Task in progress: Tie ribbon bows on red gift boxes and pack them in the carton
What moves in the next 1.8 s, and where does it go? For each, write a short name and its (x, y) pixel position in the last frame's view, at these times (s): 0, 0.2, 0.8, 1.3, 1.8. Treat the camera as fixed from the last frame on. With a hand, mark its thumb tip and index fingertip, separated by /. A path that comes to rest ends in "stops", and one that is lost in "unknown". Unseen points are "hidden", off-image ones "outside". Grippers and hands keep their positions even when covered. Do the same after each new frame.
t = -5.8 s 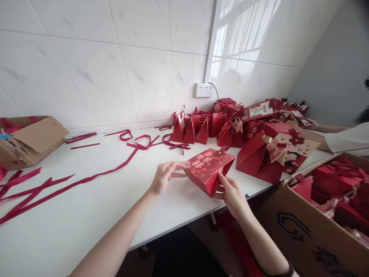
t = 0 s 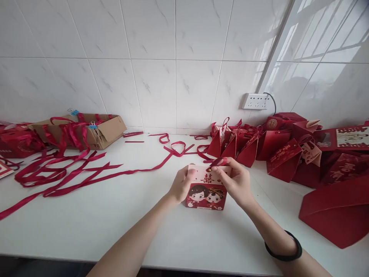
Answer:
long red ribbon: (110, 176) (110, 176) (145, 174) (119, 116) (77, 142)
left hand: (194, 165)/(200, 172) (166, 161)/(167, 160) (164, 142)/(163, 146) (112, 98)/(112, 97) (68, 111)/(67, 111)
right hand: (214, 166)/(214, 167) (212, 169)/(217, 164) (209, 174)/(220, 168) (208, 177)/(220, 170) (208, 178)/(219, 171)

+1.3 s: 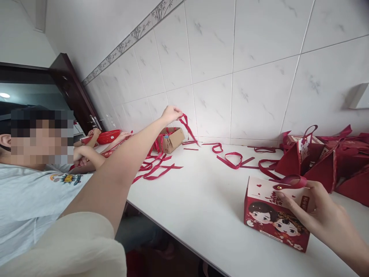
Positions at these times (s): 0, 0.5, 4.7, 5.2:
long red ribbon: (187, 128) (162, 145) hidden hidden
left hand: (182, 115)/(182, 115) (159, 126)/(159, 126) outside unknown

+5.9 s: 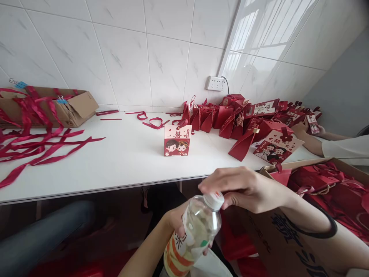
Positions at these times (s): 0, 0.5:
clear plastic drink bottle: (192, 235) (200, 209)
left hand: (187, 230)/(220, 232) (213, 228)/(211, 197)
right hand: (223, 207)/(203, 194) (222, 192)/(215, 184)

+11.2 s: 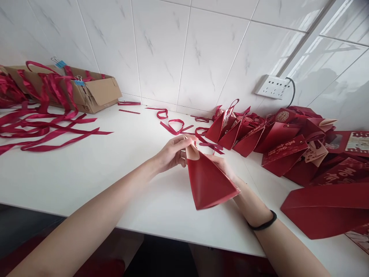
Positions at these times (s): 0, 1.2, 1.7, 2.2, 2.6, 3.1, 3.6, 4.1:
small red and cream gift box with cartoon couple: (208, 178) (189, 168) (186, 190) (196, 169) (203, 161) (200, 160) (200, 160) (203, 166)
left hand: (195, 138)/(196, 143) (187, 135)/(186, 136) unknown
right hand: (202, 156)/(197, 165) (205, 157)/(203, 160) (200, 177)/(203, 177) (211, 161)/(199, 149) (216, 160)/(205, 150) (202, 169)/(199, 159) (204, 167)/(201, 154) (216, 152)/(223, 141)

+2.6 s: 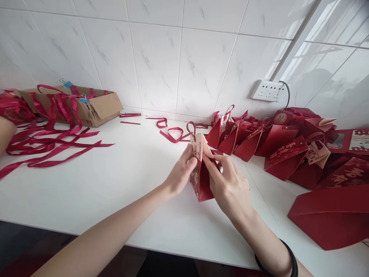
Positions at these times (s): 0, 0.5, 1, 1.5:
left hand: (197, 153)/(201, 142) (192, 157)/(194, 162) (192, 162)/(196, 163) (196, 164)/(197, 166)
right hand: (214, 168)/(202, 158) (200, 178)/(197, 167) (203, 175)/(199, 162) (213, 160)/(219, 148)

